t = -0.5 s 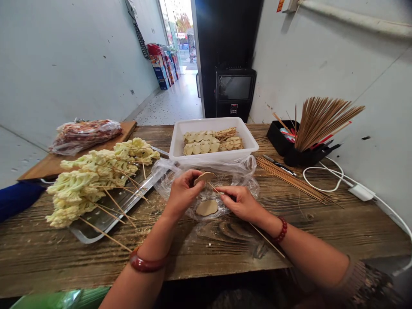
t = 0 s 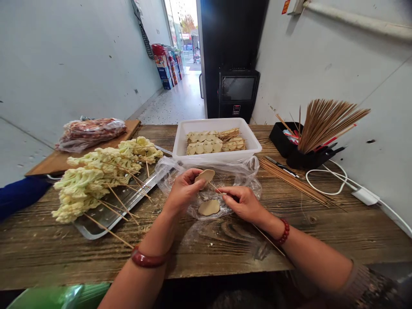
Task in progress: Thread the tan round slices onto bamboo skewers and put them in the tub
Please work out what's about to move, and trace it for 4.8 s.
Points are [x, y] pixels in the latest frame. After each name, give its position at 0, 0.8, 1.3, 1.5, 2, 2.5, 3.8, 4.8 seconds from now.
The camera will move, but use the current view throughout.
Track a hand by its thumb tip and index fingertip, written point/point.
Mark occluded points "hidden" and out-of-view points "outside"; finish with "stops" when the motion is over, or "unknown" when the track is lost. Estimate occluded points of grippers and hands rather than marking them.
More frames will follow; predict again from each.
left hand: [209, 180]/[206, 175] [208, 180]/[205, 173] [209, 182]/[206, 174] [208, 181]/[205, 173] [209, 183]/[205, 173] [209, 182]/[205, 171] [207, 178]/[203, 182] [210, 182]/[204, 185]

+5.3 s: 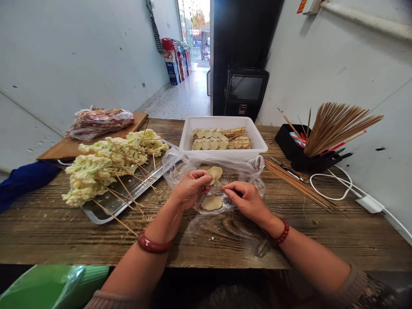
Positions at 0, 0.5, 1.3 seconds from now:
right hand: [225, 190]/[221, 194] [226, 189]/[220, 192] [226, 191]/[216, 186]

